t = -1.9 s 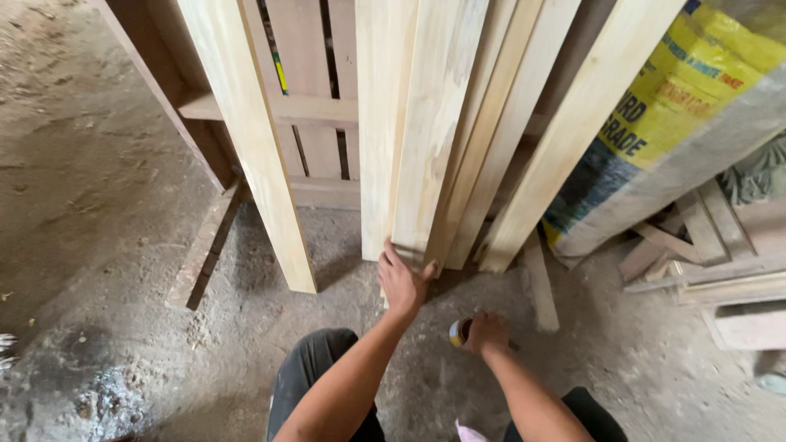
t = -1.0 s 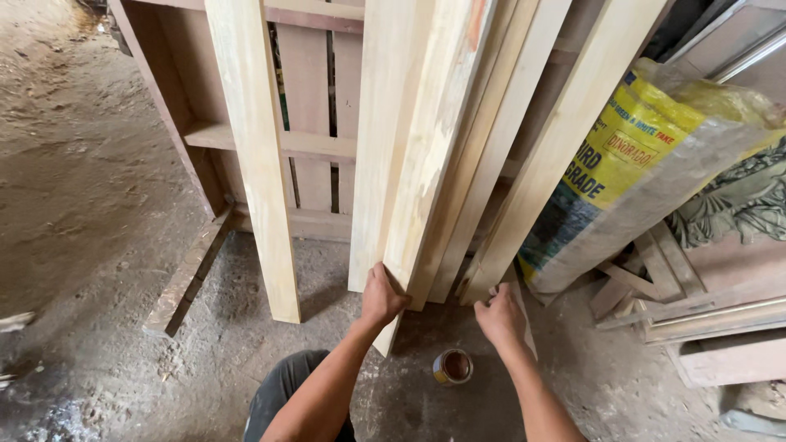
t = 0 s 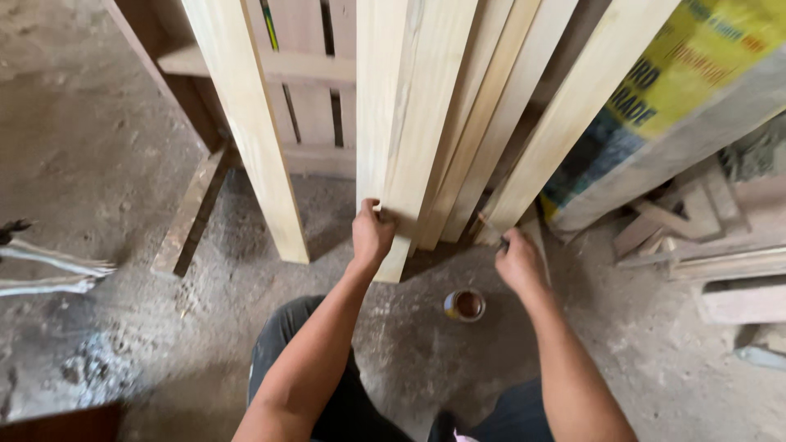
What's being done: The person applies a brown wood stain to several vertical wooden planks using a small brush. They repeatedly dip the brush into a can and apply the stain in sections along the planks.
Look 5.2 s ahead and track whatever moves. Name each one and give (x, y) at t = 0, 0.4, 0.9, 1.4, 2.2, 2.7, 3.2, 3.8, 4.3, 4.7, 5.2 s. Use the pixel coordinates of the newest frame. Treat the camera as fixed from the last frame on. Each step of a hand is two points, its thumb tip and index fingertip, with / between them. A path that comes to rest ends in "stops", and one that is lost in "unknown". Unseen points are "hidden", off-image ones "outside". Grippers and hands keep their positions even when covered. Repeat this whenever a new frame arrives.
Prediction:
small can of brown stain: (464, 306) (464, 306) (464, 306) (464, 306) (450, 298) (315, 279) (69, 243) (168, 195) (328, 155) (348, 160) (343, 154)
small blade-like stain applicator: (494, 231) (484, 221) (487, 216) (463, 215) (479, 202) (425, 230) (402, 233) (410, 196) outside outside outside
pale wooden plank with grey streak: (426, 110) (458, 142) (156, 9) stops
left hand: (391, 218)/(375, 204) (391, 214)/(380, 204) (302, 204)/(276, 191) (327, 257)/(313, 240) (463, 311)/(444, 277) (312, 272)/(301, 252) (113, 251)/(91, 257) (178, 200)/(136, 181) (314, 185)/(262, 108) (332, 186)/(283, 106) (331, 182)/(281, 103)
right hand: (501, 248)/(505, 235) (495, 234)/(496, 225) (495, 228)/(494, 219) (478, 232)/(472, 227) (477, 224)/(484, 224) (428, 238)/(430, 234) (406, 244)/(411, 242) (412, 206)/(418, 198) outside outside outside

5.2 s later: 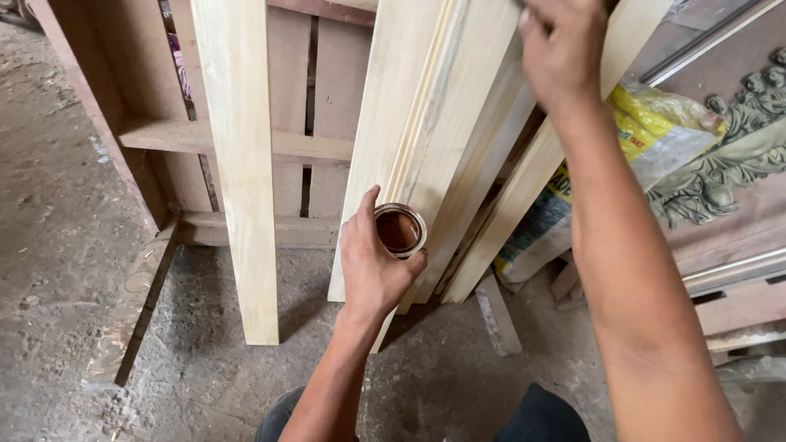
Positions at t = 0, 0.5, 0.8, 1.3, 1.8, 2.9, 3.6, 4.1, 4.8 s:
small can of brown stain: (398, 231) (403, 231) (404, 230) (415, 236) (420, 238) (323, 302) (256, 332) (268, 314) (270, 306)
small blade-like stain applicator: (523, 6) (484, 48) (490, 46) (548, 20) (488, 54) (385, 259) (357, 275) (350, 285) (369, 282)
left hand: (415, 255)/(373, 187) (418, 252)/(377, 187) (420, 252)/(379, 184) (428, 261)/(393, 191) (436, 260)/(400, 192) (346, 322)/(272, 284) (284, 344)/(181, 338) (288, 331)/(207, 320) (293, 326)/(214, 309)
right hand: (528, 36)/(519, 17) (517, 58)/(497, 41) (515, 59)/(497, 42) (553, 39)/(540, 14) (526, 64)/(509, 44) (400, 267)/(394, 263) (376, 282)/(364, 273) (364, 293)/(343, 287) (382, 288)/(359, 283)

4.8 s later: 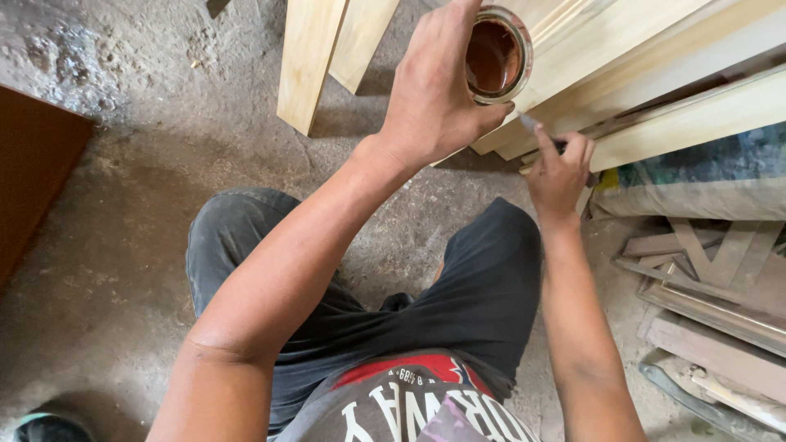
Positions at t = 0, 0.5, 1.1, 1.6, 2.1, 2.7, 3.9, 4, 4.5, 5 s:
small can of brown stain: (495, 56) (502, 61) (515, 72) (524, 91) (542, 145) (542, 152) (544, 155) stops
small blade-like stain applicator: (544, 135) (539, 141) (553, 134) (577, 146) (570, 210) (563, 215) stops
left hand: (498, 101)/outside (506, 101)/outside (515, 108)/(511, 7) (524, 136)/(544, 15) (533, 179)/(566, 79) (534, 181)/(565, 74) (535, 184)/(566, 77) stops
right hand: (547, 152)/(537, 126) (547, 152)/(538, 130) (553, 155)/(548, 132) (577, 167)/(582, 153) (572, 220)/(578, 213) (564, 227)/(570, 220) (561, 228)/(564, 220) stops

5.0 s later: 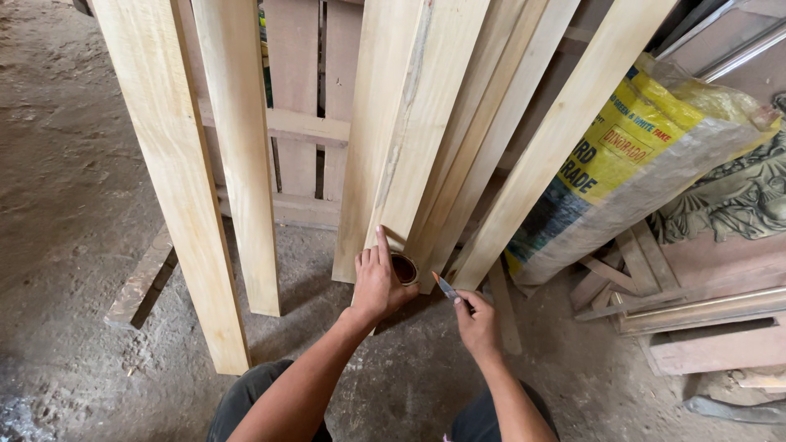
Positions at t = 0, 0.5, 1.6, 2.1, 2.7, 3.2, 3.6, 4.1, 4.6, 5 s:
small can of brown stain: (402, 269) (404, 272) (409, 274) (381, 270) hidden hidden hidden hidden hidden hidden
small blade-like stain applicator: (450, 291) (450, 294) (447, 293) (435, 301) (611, 1) outside outside outside outside outside
left hand: (415, 289)/(372, 227) (418, 291)/(374, 229) (421, 294)/(392, 228) (391, 299)/(374, 233) unknown
right hand: (457, 299)/(455, 293) (457, 301)/(456, 293) (454, 299)/(455, 293) (439, 315)/(440, 311) (648, 11)/(636, 3) outside outside outside outside outside

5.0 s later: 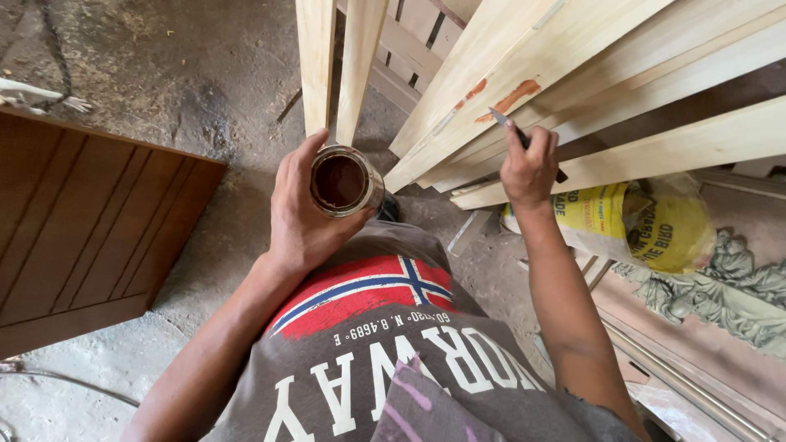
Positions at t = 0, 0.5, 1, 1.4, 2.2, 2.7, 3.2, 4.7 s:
small can of brown stain: (344, 182) (339, 183) (342, 183) (347, 187) (404, 196) (476, 209) (446, 220) (453, 123)
small blade-like stain applicator: (512, 130) (526, 129) (549, 120) (543, 105) (436, 165) (478, 146) (504, 172) (495, 119)
left hand: (366, 206)/(319, 132) (364, 205)/(305, 131) (368, 203)/(312, 131) (373, 211)/(325, 134) (412, 233)/(396, 136) (480, 265)/(468, 150) (459, 269)/(442, 178) (444, 164)/(457, 89)
right hand: (514, 140)/(506, 119) (527, 141)/(522, 118) (543, 147)/(546, 124) (544, 139)/(547, 113) (442, 162)/(432, 158) (475, 186)/(465, 168) (500, 186)/(490, 192) (514, 152)/(520, 125)

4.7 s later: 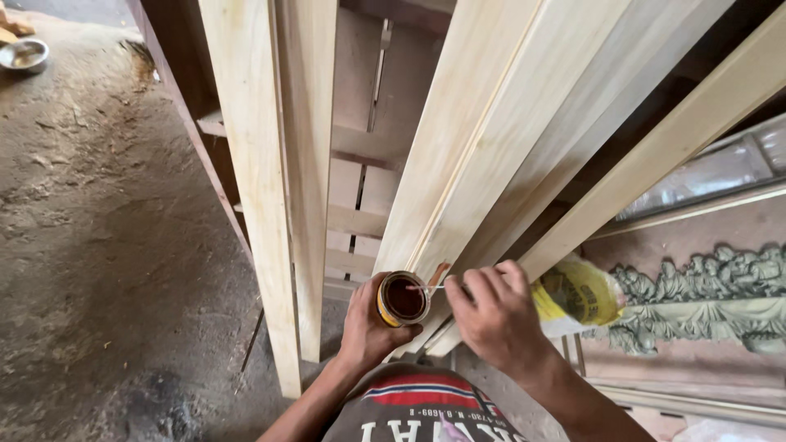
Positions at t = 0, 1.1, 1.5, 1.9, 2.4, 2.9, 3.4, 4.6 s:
small can of brown stain: (403, 298) (457, 300) (453, 296) (456, 296) (453, 295) (459, 293) (451, 285) (522, 301)
small blade-like stain applicator: (432, 287) (651, 36) (656, 52) (663, 34) (626, 78) (604, 102) (522, 180) hidden
left hand: (415, 330)/(392, 276) (487, 331)/(443, 272) (481, 330)/(437, 269) (483, 329)/(447, 270) (481, 327)/(451, 271) (484, 324)/(446, 266) (477, 315)/(447, 264) (508, 310)/(486, 242)
right hand: (457, 300)/(449, 282) (662, 76)/(663, 47) (673, 85)/(664, 59) (685, 68)/(677, 42) (649, 91)/(634, 80) (627, 115)/(610, 100) (547, 194)/(534, 179) (518, 302)/(544, 285)

